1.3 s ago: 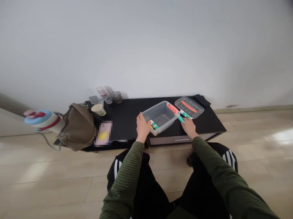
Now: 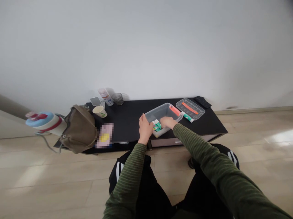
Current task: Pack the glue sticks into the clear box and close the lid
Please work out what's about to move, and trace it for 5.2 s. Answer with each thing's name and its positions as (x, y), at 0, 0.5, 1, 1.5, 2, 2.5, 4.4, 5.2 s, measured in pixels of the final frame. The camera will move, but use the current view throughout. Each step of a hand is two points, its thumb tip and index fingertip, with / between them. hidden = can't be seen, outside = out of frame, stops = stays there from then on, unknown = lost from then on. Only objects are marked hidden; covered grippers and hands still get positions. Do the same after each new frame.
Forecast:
clear plastic box: (162, 119) (163, 119) (166, 119) (169, 118) (172, 116) (173, 117) (175, 118) (174, 119)
clear lid with orange handle: (190, 109) (190, 109) (190, 109) (190, 109) (190, 109) (191, 106) (173, 116) (172, 117)
green glue stick with white cap: (187, 117) (186, 116) (187, 119) (182, 106) (172, 120) (179, 119) hidden hidden
left hand: (150, 123)/(144, 113) (151, 123)/(145, 113) (151, 122)/(148, 111) (155, 118)/(153, 108) (158, 117)/(156, 107) (158, 116)/(157, 107) (159, 111)/(160, 111) unknown
right hand: (163, 129)/(161, 125) (186, 110)/(185, 107) (185, 121)/(187, 118) (183, 112)/(184, 107) (173, 121)/(175, 119) (187, 107)/(185, 108) (186, 102)/(184, 105) (189, 104)/(187, 108)

